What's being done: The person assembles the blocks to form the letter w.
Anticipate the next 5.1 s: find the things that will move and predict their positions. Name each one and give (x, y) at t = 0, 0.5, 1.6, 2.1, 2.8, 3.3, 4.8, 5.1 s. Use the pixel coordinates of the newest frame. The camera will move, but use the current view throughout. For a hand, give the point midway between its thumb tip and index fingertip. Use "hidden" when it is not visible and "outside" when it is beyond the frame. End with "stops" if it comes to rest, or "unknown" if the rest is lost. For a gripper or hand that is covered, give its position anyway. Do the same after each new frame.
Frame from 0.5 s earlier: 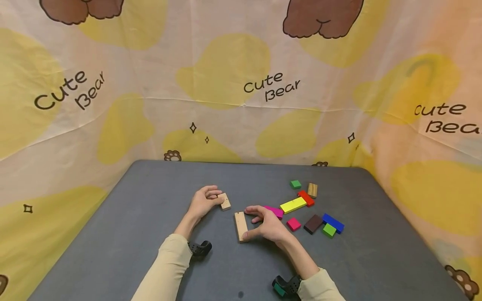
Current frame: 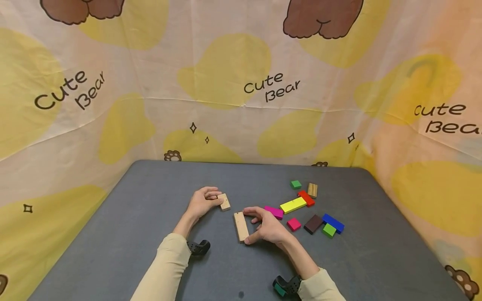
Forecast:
long light wooden block: (241, 227) (235, 225) stops
left hand: (218, 195) (217, 195) (217, 196) (217, 196) (222, 206) stops
right hand: (240, 225) (233, 224) (229, 224) (230, 224) (231, 225) (232, 221) (289, 216) (291, 222)

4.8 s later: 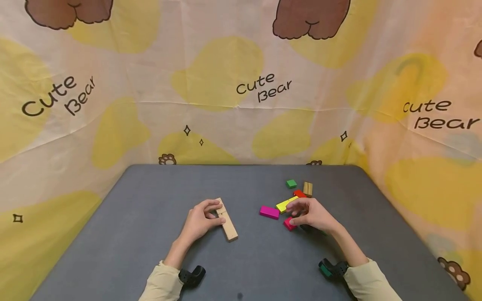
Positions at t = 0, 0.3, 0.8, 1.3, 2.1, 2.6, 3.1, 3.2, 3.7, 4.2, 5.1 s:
small pink square block: (289, 224) (290, 223) (290, 223) (289, 223) (284, 227) (277, 230) (265, 237) (263, 239) (259, 242) (257, 243) (245, 243)
right hand: (286, 216) (287, 222) (288, 223) (287, 224) (281, 226) (274, 230) (263, 237) (261, 239) (257, 241) (255, 242) (242, 242)

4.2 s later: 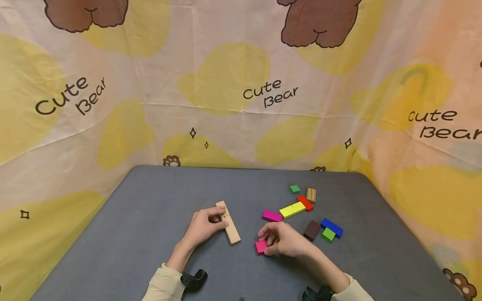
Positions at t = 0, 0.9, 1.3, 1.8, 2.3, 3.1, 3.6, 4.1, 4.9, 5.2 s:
small pink square block: (261, 247) (248, 246) stops
right hand: (259, 246) (246, 246) (243, 246) (243, 246) (243, 246) (247, 240) (263, 223) (271, 217) (268, 222) (267, 222)

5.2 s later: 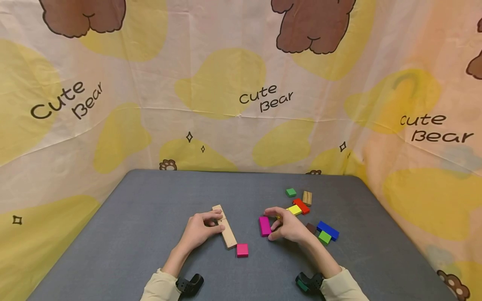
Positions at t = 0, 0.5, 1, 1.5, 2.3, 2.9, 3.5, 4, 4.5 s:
magenta rectangular block: (264, 226) (264, 226) (263, 227) (259, 229) (252, 235) stops
right hand: (263, 225) (263, 226) (262, 227) (257, 229) (251, 235) (251, 235) (251, 235) (251, 236) (255, 232)

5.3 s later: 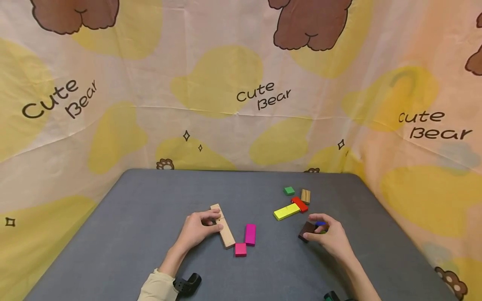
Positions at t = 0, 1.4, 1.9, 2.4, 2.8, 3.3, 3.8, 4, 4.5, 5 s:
dark brown rectangular block: (307, 231) (306, 232) (305, 233) (305, 233) (305, 233) (304, 232) (295, 232) (287, 231) (264, 213) (256, 213)
right hand: (304, 227) (304, 234) (304, 233) (304, 231) (304, 231) (303, 230) (294, 229) (286, 227) (262, 212) (254, 211)

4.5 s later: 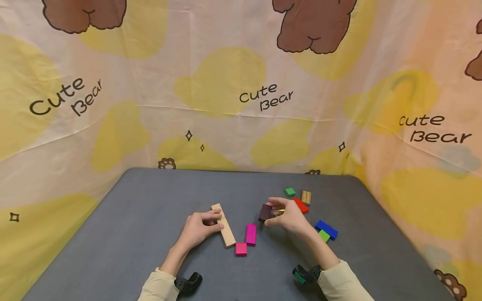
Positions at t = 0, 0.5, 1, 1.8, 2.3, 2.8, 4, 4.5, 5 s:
dark brown rectangular block: (265, 213) (257, 212) (255, 215) stops
right hand: (264, 212) (255, 211) (255, 211) (253, 212) (252, 213) (252, 213) (253, 213) (253, 209) (278, 189)

